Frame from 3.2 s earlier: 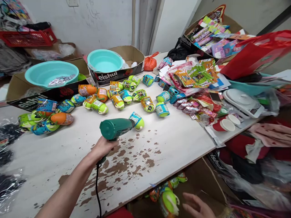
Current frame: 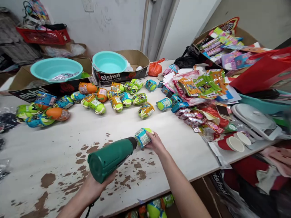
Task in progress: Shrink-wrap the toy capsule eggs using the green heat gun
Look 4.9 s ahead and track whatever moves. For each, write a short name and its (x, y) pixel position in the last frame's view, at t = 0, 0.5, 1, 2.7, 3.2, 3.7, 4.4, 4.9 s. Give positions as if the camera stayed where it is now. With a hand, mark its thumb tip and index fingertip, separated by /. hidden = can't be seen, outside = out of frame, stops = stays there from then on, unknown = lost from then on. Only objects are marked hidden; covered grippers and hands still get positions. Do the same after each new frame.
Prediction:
green heat gun: (110, 158) (112, 161) (100, 169) (89, 150) (81, 161) (72, 190) outside (45, 205)
green egg with blue sleeve: (144, 137) (141, 140) (140, 147) hidden hidden hidden hidden hidden
green egg with orange sleeve: (146, 111) (146, 111) (146, 111) (111, 126) (105, 135) (105, 158) (104, 186) (101, 197)
left hand: (114, 172)/(113, 165) (115, 175)/(115, 168) (105, 186)/(101, 186) (91, 161)/(92, 160) (85, 171)/(87, 166) (71, 207)/(73, 201) outside outside
right hand: (146, 131)/(149, 131) (147, 146)/(148, 146) (148, 155)/(149, 156) (122, 137)/(123, 118) (124, 145)/(122, 144) (121, 165)/(123, 146) (125, 183)/(125, 166) (124, 190)/(115, 166)

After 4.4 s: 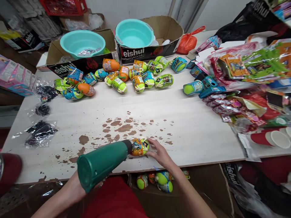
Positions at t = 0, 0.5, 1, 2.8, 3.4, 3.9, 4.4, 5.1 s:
green heat gun: (103, 163) (94, 151) (105, 159) (94, 83) (90, 89) (89, 103) (94, 106) (101, 112)
green egg with orange sleeve: (139, 147) (139, 150) (141, 132) hidden hidden hidden hidden hidden
green egg with green sleeve: (119, 85) (119, 85) (119, 85) (119, 85) (122, 85) (125, 89) (135, 98) (148, 107)
left hand: (108, 173)/(106, 168) (103, 163)/(101, 164) (105, 173)/(102, 172) (101, 95)/(99, 94) (97, 98)/(97, 98) (94, 110)/(95, 113) unknown
right hand: (147, 152)/(147, 140) (146, 157)/(139, 138) (154, 140)/(155, 138) unknown

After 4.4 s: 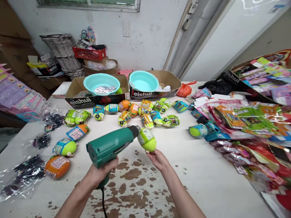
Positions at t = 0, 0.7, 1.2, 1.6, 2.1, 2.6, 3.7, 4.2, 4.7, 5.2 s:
green heat gun: (109, 153) (119, 164) (131, 127) (130, 121) (125, 127) (120, 146) (115, 158) (108, 119) (103, 120) (98, 127)
green egg with green sleeve: (147, 139) (164, 156) outside hidden hidden hidden hidden hidden hidden hidden
green egg with orange sleeve: (147, 121) (147, 121) (147, 121) (147, 121) (148, 120) (150, 131) (161, 150) hidden hidden hidden
right hand: (149, 148)/(148, 146) (175, 159)/(175, 155) outside unknown

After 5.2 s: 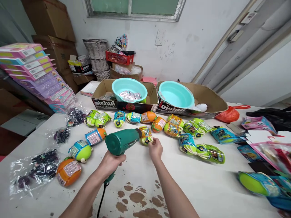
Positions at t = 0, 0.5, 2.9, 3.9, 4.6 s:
green heat gun: (122, 141) (119, 164) outside outside outside
green egg with orange sleeve: (145, 135) (164, 171) hidden hidden hidden
orange egg with orange sleeve: (69, 172) (69, 172) (69, 172) (120, 200) (111, 167)
left hand: (125, 156)/(124, 157) (122, 192)/(123, 187) outside outside outside
right hand: (151, 141)/(152, 139) (177, 171)/(175, 166) outside outside/(123, 207) (111, 176)/(118, 159)

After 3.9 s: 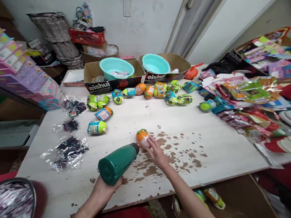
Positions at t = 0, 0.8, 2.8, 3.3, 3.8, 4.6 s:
green heat gun: (117, 163) (104, 162) (69, 155) (61, 154) (64, 157) (70, 162)
orange egg with orange sleeve: (143, 138) (127, 128) hidden hidden hidden hidden
green egg with blue sleeve: (97, 127) (97, 127) (97, 127) (97, 127) (106, 133) (123, 150)
left hand: (122, 176)/(119, 179) (113, 172)/(111, 176) (81, 168)/(79, 173) (70, 166)/(68, 169) unknown
right hand: (148, 148)/(146, 138) (131, 131)/(131, 121) unknown

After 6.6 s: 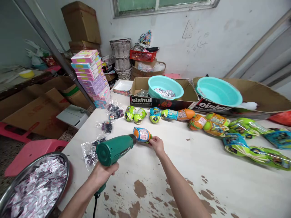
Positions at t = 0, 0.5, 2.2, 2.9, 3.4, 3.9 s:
green heat gun: (115, 150) (132, 205) hidden hidden (123, 154) (116, 159)
orange egg with blue sleeve: (142, 135) (183, 181) hidden hidden hidden hidden
green egg with green sleeve: (130, 113) (130, 113) (130, 113) (145, 144) (150, 144) (143, 150)
green egg with green sleeve: (140, 116) (140, 116) (140, 116) (159, 137) (166, 145) (166, 145)
left hand: (117, 164)/(117, 166) outside unknown
right hand: (150, 140)/(150, 139) (188, 194)/(190, 195) (148, 124)/(150, 119) (143, 148)/(142, 134) (157, 154)/(158, 144) (153, 152)/(149, 150)

